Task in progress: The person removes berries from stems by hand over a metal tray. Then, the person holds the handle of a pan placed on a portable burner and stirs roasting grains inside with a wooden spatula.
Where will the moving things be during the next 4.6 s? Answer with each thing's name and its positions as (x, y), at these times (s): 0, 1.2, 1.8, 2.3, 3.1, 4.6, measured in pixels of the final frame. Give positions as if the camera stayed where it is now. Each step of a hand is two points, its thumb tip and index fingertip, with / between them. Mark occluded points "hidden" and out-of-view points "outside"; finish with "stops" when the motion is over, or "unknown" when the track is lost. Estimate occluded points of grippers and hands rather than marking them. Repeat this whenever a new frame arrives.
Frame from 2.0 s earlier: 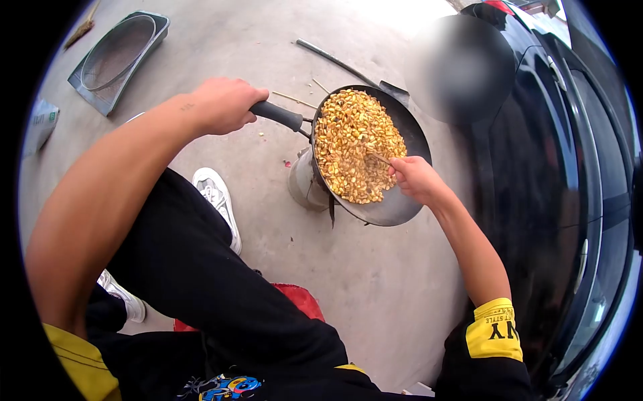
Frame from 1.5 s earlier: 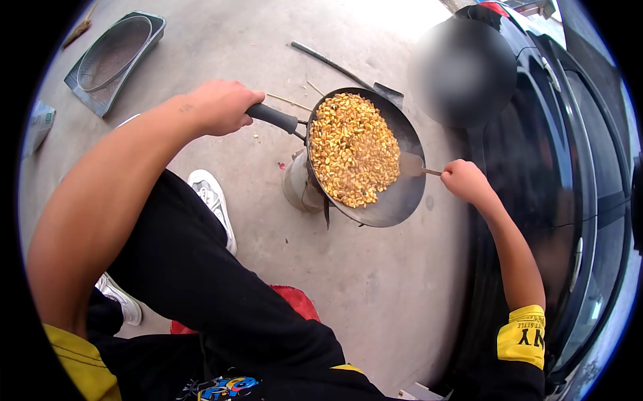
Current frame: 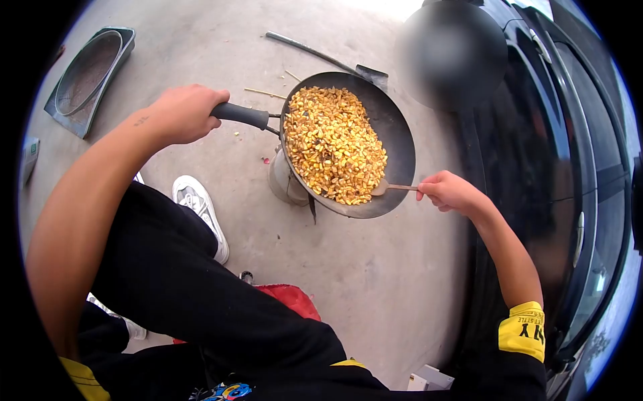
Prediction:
wooden spatula: (391, 186) (337, 141) (381, 201) (353, 143) (400, 181) (381, 156)
right hand: (422, 188)/(423, 201) (370, 163)/(372, 166) (413, 210)/(407, 214) (394, 159)/(382, 163) (425, 190)/(427, 198) (418, 174)/(426, 180)

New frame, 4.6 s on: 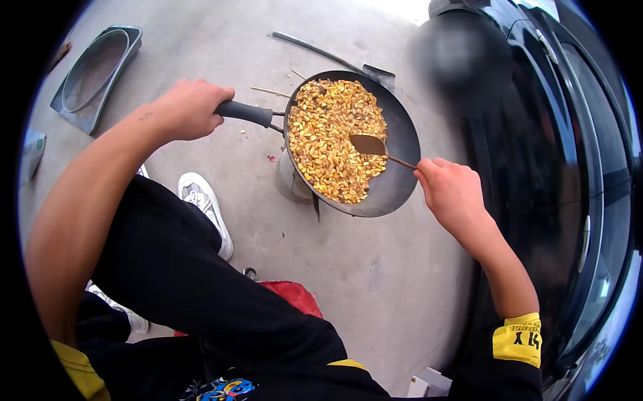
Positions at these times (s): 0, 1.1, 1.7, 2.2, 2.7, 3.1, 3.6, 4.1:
wooden spatula: (385, 154) (351, 136) (352, 123) (395, 206) (328, 160) (369, 173) (344, 177) (384, 160)
right hand: (421, 173)/(429, 179) (396, 148)/(396, 145) (388, 139)/(387, 135) (436, 204)/(443, 218) (345, 165)/(344, 176) (410, 190)/(403, 204) (353, 182)/(353, 195) (428, 170)/(423, 186)

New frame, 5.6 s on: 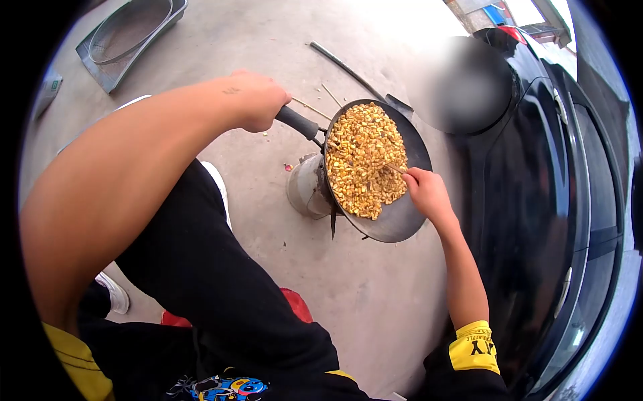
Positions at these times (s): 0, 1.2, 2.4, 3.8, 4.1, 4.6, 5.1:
wooden spatula: (395, 170) (410, 191) (403, 228) (364, 163) (375, 178) (382, 219) (389, 175)
right hand: (404, 176)/(408, 181) (441, 209)/(435, 199) (427, 234)/(431, 251) (379, 177)/(389, 188) (393, 194)/(400, 201) (396, 224)/(396, 240) (418, 192)/(416, 199)

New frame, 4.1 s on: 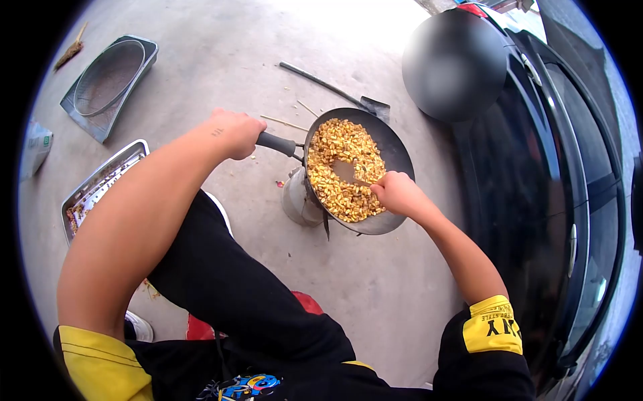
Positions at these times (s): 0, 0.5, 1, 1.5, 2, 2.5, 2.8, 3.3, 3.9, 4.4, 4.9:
wooden spatula: (355, 178) (367, 213) (365, 173) (376, 216) (368, 182) (348, 176) (374, 156) (355, 132) (350, 147) (370, 137) (409, 194)
right hand: (373, 189)/(381, 195) (380, 215)/(382, 230) (394, 183)/(393, 190) (402, 220)/(404, 223) (404, 186)/(407, 194) (363, 181)/(366, 185) (400, 171)/(400, 186) (384, 147)/(386, 163) (379, 164)/(385, 181) (397, 147)/(402, 163) (440, 204)/(441, 211)

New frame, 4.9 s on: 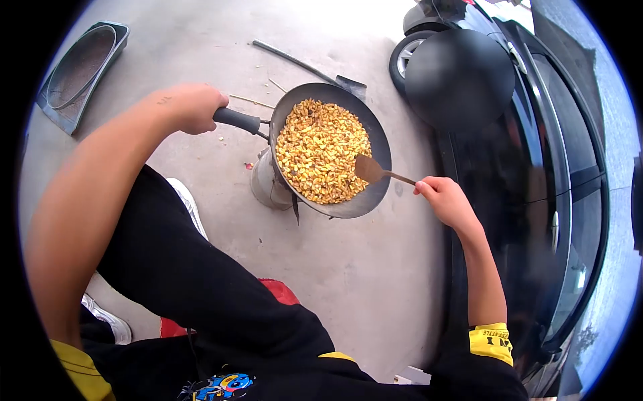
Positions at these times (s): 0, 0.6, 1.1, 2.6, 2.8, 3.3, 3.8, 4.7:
wooden spatula: (385, 173) (347, 153) (341, 143) (351, 131) (353, 128) (355, 119) (364, 161) (338, 182)
left hand: (208, 127)/(211, 117) (206, 126)/(211, 116) (206, 127)/(211, 118) (208, 127)/(214, 118) (208, 128)/(214, 119) (206, 127)/(214, 118) (207, 129)/(215, 118) (211, 96)/(220, 66)
right hand: (419, 185)/(420, 193) (362, 156)/(363, 156) (369, 152)/(370, 152) (369, 144)/(372, 143) (367, 174)/(366, 170) (378, 131)/(380, 131) (400, 178)/(406, 180) (348, 184)/(353, 187)

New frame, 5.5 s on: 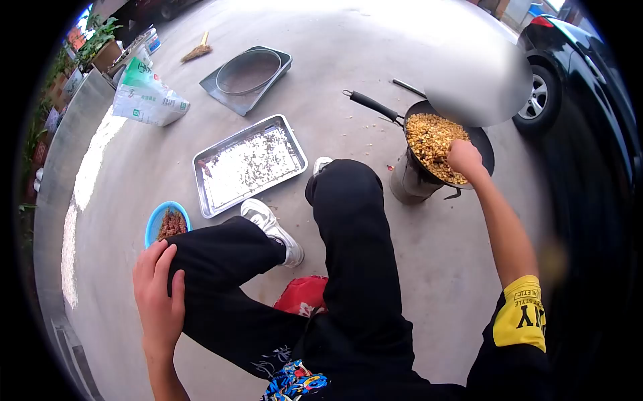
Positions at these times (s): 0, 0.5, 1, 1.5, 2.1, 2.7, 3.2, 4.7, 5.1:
wooden spatula: hidden hidden hidden hidden (455, 162) (452, 161) (447, 158) (442, 157) (438, 152)
left hand: (174, 274)/(170, 249) (183, 222)/(187, 212) (255, 189)/(260, 193) (232, 195)/(234, 197) (295, 128)/(295, 126) (367, 121)/(367, 115) (373, 144)/(375, 143) (363, 157)/(363, 155) (362, 151)/(360, 153)
right hand: (453, 158)/(454, 157) (447, 162)/(452, 162) (455, 165)/(454, 159) (460, 160)/(459, 157) (469, 156)/(470, 155) (467, 157)/(466, 154) (460, 153)/(460, 151) (455, 158)/(453, 154) (450, 158)/(450, 153)

